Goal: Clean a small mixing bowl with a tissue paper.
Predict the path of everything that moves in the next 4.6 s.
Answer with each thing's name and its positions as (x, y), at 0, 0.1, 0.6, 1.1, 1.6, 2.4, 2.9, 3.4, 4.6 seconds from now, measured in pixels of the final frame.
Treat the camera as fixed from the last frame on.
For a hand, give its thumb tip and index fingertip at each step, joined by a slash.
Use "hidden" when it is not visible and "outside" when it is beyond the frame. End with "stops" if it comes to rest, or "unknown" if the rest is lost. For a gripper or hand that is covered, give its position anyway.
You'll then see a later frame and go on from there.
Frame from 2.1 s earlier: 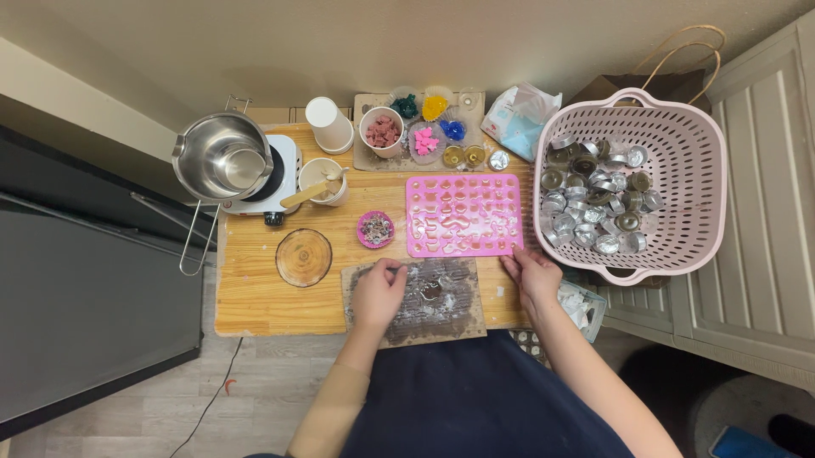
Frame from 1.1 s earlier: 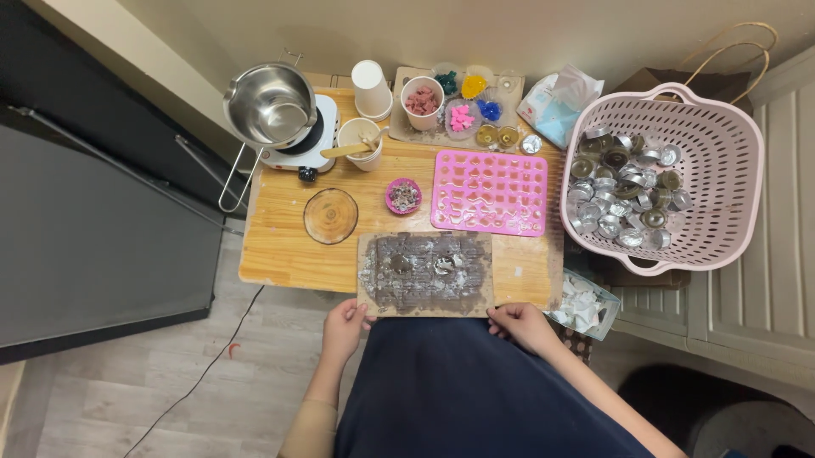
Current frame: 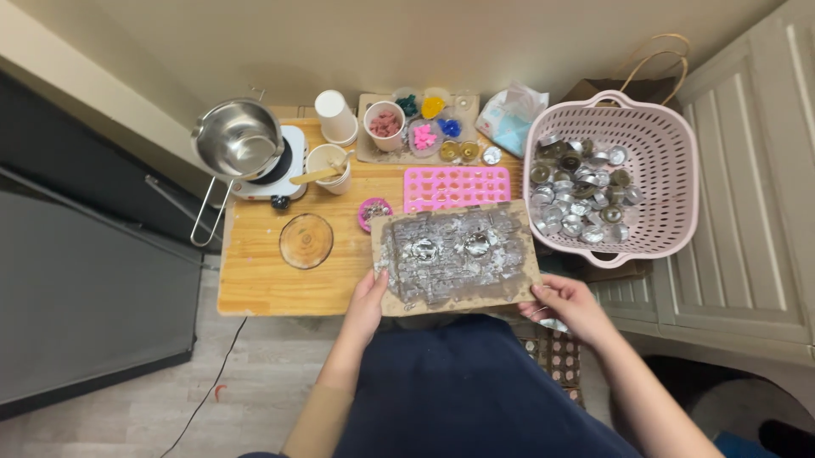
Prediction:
wax-stained cardboard sheet: (456, 258) (459, 256) (444, 247) (438, 240) (439, 243) (435, 248) (435, 249) (435, 248) (470, 235)
blue and white tissue pack: (511, 121) (511, 121) (511, 121) (511, 105) (520, 104) (520, 104) (523, 101) (597, 68) hidden
white tissue sheet: hidden hidden (526, 105) (542, 82) (554, 67) (557, 62) (564, 48) (669, 21) (581, 201)
left hand: (385, 273)/(399, 267) (385, 271)/(397, 265) (376, 262)/(389, 255) (372, 256)/(385, 249) (371, 258)/(384, 251) (369, 263)/(383, 257) (369, 265)/(383, 259) (370, 263)/(383, 256) (391, 253)/(405, 242)
right hand: (541, 284)/(526, 280) (551, 255)/(540, 256) (532, 117)/(540, 96) (576, 60)/(572, 65) (582, 42)/(591, 53) (593, 44)/(596, 51) (598, 32)/(608, 36) (704, 34)/(720, 47) (631, 193)/(628, 180)

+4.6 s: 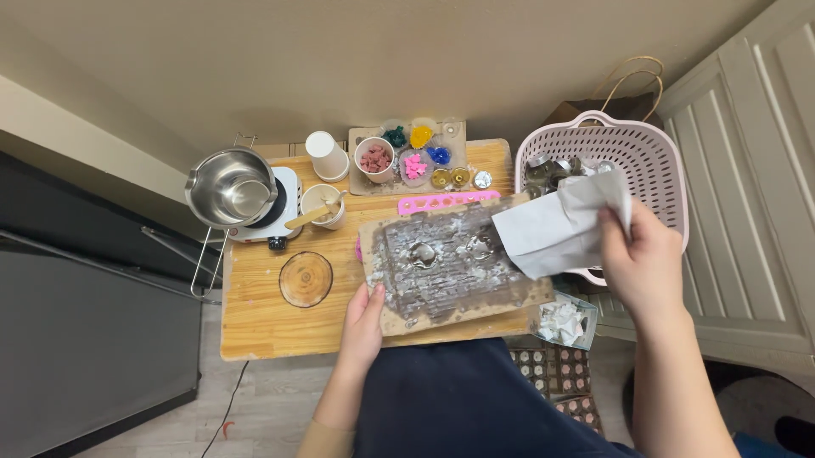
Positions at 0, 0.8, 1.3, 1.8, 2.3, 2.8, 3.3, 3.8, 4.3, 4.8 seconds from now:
wax-stained cardboard sheet: (456, 265) (492, 290) (451, 328) (432, 309) (419, 302) stops
white tissue sheet: (560, 226) (548, 270) (494, 308) (485, 294) (473, 289) (436, 292) (433, 302) (425, 301) (423, 294) (437, 317)
left hand: (380, 288)/(393, 274) (421, 311)/(432, 294) (403, 345)/(412, 332) (403, 340)/(374, 301) (396, 347)/(379, 284) stops
right hand: (606, 217)/(603, 204) (553, 274)/(558, 258) (499, 312)/(502, 299) (488, 302)/(491, 294) (478, 301)/(476, 292) (438, 303)/(437, 295) (439, 311)/(434, 301) (434, 317)/(426, 302) (434, 314)/(427, 297) (450, 337)/(440, 319)

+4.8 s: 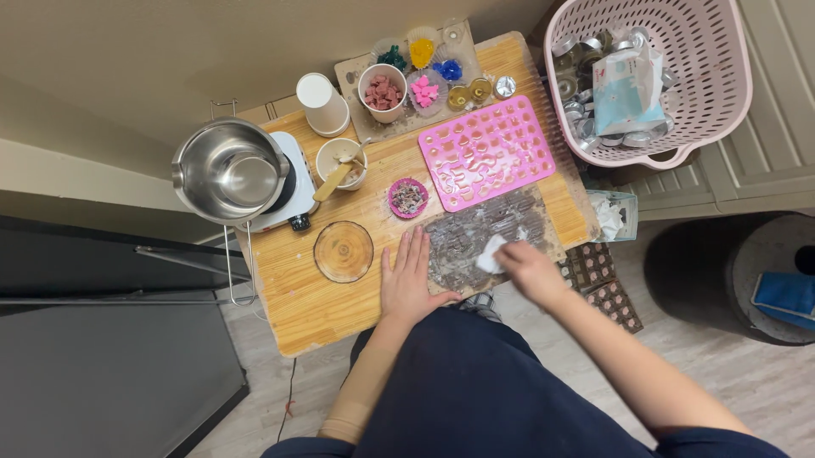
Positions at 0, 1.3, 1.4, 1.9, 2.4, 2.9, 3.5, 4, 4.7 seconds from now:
white tissue sheet: (490, 254) (489, 272) (502, 260) (528, 212) (428, 234) (430, 228) (460, 266) (424, 244) (449, 279)
left hand: (461, 299)/(422, 232) (472, 279)/(470, 265) (470, 286)/(463, 260) (459, 305)/(419, 229) (457, 302)/(417, 229) (453, 302)/(420, 229) stops
right hand: (509, 272)/(495, 256) (485, 270)/(483, 260) (503, 255)/(503, 246) (525, 214)/(531, 207) (442, 257)/(431, 242) (448, 244)/(437, 232) (480, 276)/(464, 265) (440, 255)/(427, 247) (468, 294)/(452, 280)

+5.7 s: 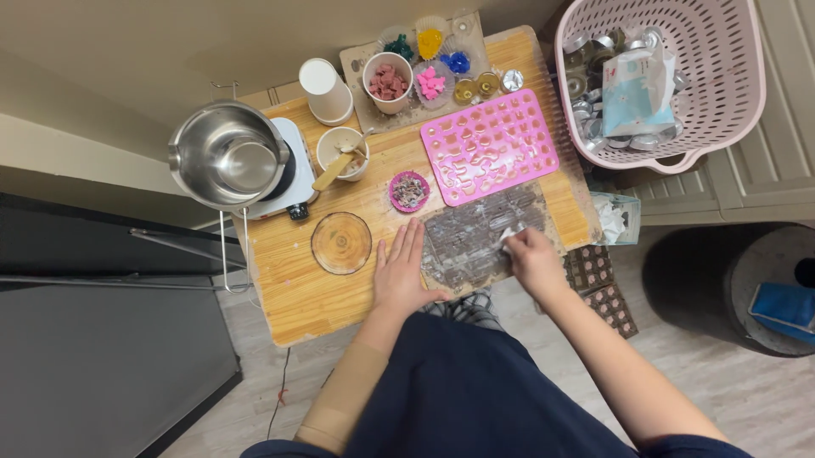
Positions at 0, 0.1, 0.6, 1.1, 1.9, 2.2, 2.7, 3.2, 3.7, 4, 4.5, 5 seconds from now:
white tissue sheet: (508, 237) (493, 226) (508, 218) (517, 218) (518, 230) (522, 213) (518, 216) (510, 230) (518, 226) (486, 240) (501, 225) (474, 234)
right hand: (505, 256)/(495, 242) (495, 253)/(485, 237) (506, 243)/(496, 231) (515, 241)/(509, 231) (527, 240)/(519, 232) (527, 233)/(520, 224) (525, 239)/(517, 230) (522, 244)/(513, 235) (529, 237)/(520, 230) (498, 251)/(493, 244) (507, 244)/(497, 234) (491, 253)/(479, 240)

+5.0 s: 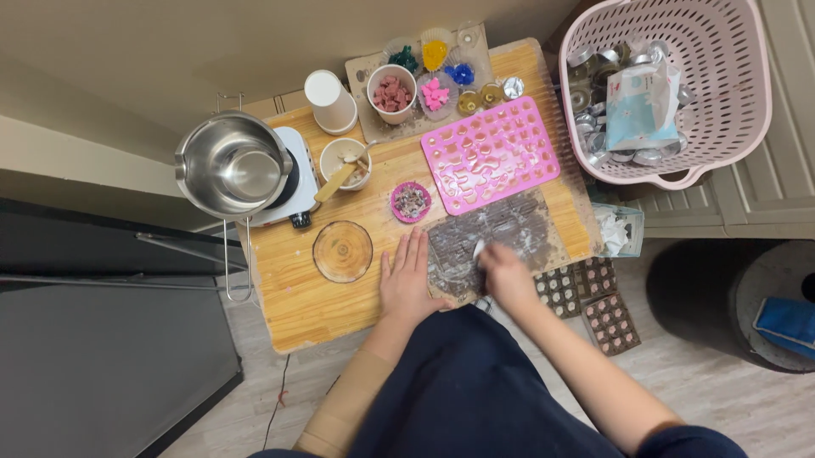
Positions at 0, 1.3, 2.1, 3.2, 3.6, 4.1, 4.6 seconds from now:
white tissue sheet: (479, 251) (438, 243) (442, 271) (453, 238) (518, 243) (446, 287) (535, 275)
left hand: (450, 310)/(420, 233) (450, 313)/(420, 235) (453, 314)/(421, 235) (453, 312)/(412, 231) (454, 313)/(411, 231) (450, 310)/(411, 231) (484, 297)/(452, 226)
right hand: (495, 270)/(483, 257) (449, 276)/(444, 264) (451, 292)/(445, 278) (463, 260)/(453, 247) (519, 269)/(507, 255) (456, 291)/(445, 286) (546, 274)/(529, 256)

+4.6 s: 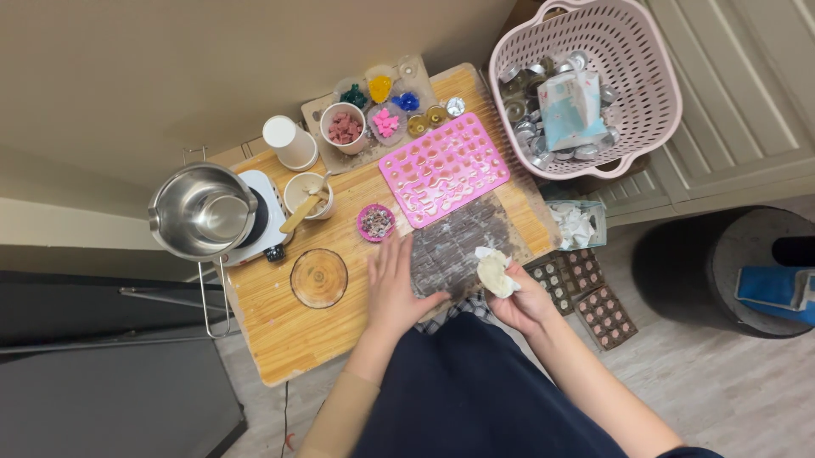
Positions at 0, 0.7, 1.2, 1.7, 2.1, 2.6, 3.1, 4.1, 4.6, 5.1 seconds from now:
white tissue sheet: (494, 271) (562, 242) (587, 229) (599, 227) (571, 219) hidden hidden hidden hidden hidden
small crumpled white tissue: hidden hidden hidden hidden hidden hidden (576, 229) (538, 254) (478, 212) (444, 231)
left hand: (449, 298)/(409, 236) (560, 262)/(561, 234) (579, 234)/(581, 225) (509, 238)/(510, 238) (459, 248)/(485, 256) (462, 266)/(477, 268) (485, 253)/(495, 256) (534, 258)/(530, 251) (435, 303)/(397, 254) (434, 321)/(386, 257)
right hand: (503, 268)/(487, 255) (568, 240)/(559, 231) (603, 243)/(591, 225) (595, 231)/(594, 229) (568, 224)/(571, 222) (524, 240)/(523, 238) (585, 237)/(581, 230) (541, 253)/(525, 239) (495, 214)/(485, 206) (461, 236)/(447, 228)

